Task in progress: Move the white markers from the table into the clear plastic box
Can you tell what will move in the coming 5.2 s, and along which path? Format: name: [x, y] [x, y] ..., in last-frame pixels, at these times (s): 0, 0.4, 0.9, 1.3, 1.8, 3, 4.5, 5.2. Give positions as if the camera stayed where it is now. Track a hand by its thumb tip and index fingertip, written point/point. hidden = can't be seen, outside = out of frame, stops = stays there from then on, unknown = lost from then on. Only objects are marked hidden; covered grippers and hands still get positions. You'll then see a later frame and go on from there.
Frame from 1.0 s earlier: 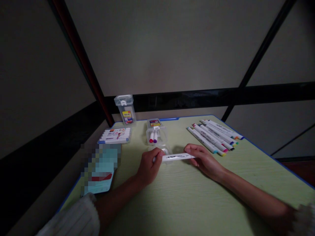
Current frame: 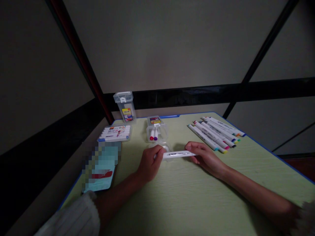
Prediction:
right hand: [185, 147]/[188, 154] [185, 148]/[188, 156] [185, 148]/[190, 159] [185, 149]/[190, 160] [185, 149]/[191, 160] [185, 149]/[191, 161] [185, 146]/[188, 154] [184, 153]/[186, 153]

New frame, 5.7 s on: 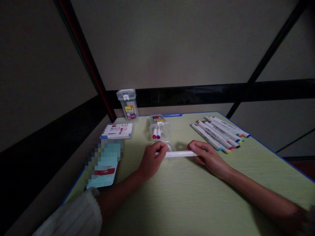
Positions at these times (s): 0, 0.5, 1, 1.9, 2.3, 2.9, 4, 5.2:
right hand: [189, 145]/[191, 155] [187, 148]/[192, 156] [187, 150]/[191, 157] [187, 150]/[191, 157] [187, 150]/[191, 158] [187, 151]/[191, 159] [186, 152]/[194, 161] [192, 143]/[196, 153]

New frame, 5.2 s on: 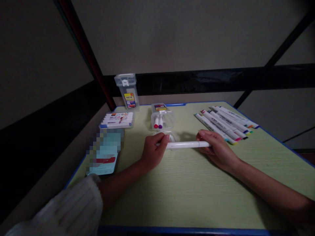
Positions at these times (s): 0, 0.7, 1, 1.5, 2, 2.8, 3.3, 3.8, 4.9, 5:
left hand: [168, 135]/[167, 149] [165, 134]/[168, 146] [164, 132]/[166, 142] [164, 132]/[167, 141] [168, 136]/[167, 133] [168, 135]/[169, 143] stops
right hand: [197, 132]/[200, 143] [196, 133]/[199, 140] [197, 136]/[199, 138] [197, 132]/[193, 142] [197, 131]/[195, 141] [196, 134]/[198, 140] [197, 139]/[198, 139] [197, 131]/[195, 140] [196, 135]/[197, 140] [197, 132]/[196, 140]

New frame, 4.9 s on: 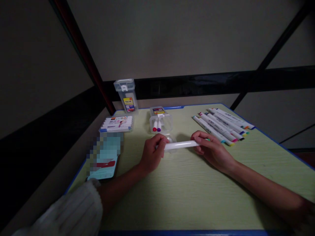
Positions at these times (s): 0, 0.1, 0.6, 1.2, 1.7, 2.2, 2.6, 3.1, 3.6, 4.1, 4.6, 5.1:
right hand: [194, 138]/[194, 142] [195, 135]/[194, 143] [193, 138]/[195, 143] [192, 139]/[196, 146] [192, 141]/[196, 146] [193, 142]/[195, 146] [193, 141]/[195, 147] [192, 141]/[195, 147] [191, 138]/[197, 149] [190, 140]/[194, 147] stops

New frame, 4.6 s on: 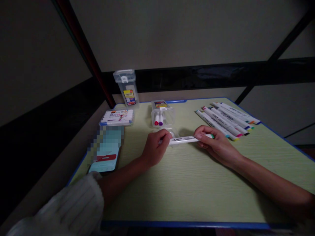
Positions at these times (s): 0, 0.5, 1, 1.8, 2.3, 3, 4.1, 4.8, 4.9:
right hand: [194, 134]/[197, 139] [195, 135]/[197, 141] [194, 135]/[197, 142] [193, 136]/[197, 142] [193, 136]/[197, 142] [193, 137]/[197, 144] [192, 136]/[197, 144] [193, 136]/[197, 145] [194, 134]/[201, 146]

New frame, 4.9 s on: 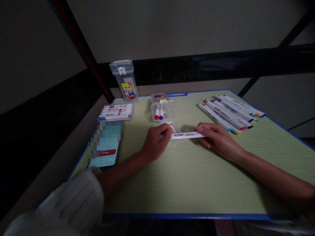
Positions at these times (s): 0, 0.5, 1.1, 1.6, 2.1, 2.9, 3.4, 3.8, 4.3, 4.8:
left hand: [171, 131]/[172, 139] [171, 131]/[171, 140] [171, 131]/[171, 140] [171, 130]/[171, 140] [171, 130]/[171, 140] [171, 130]/[171, 140] [171, 127]/[170, 136] [169, 124]/[169, 135] stops
right hand: [195, 127]/[203, 140] [196, 128]/[199, 135] [195, 127]/[199, 136] [193, 127]/[198, 136] [193, 127]/[198, 137] [194, 128]/[201, 140] [195, 127]/[197, 133] [196, 129]/[197, 133] [195, 128]/[195, 135] [197, 129]/[197, 132]

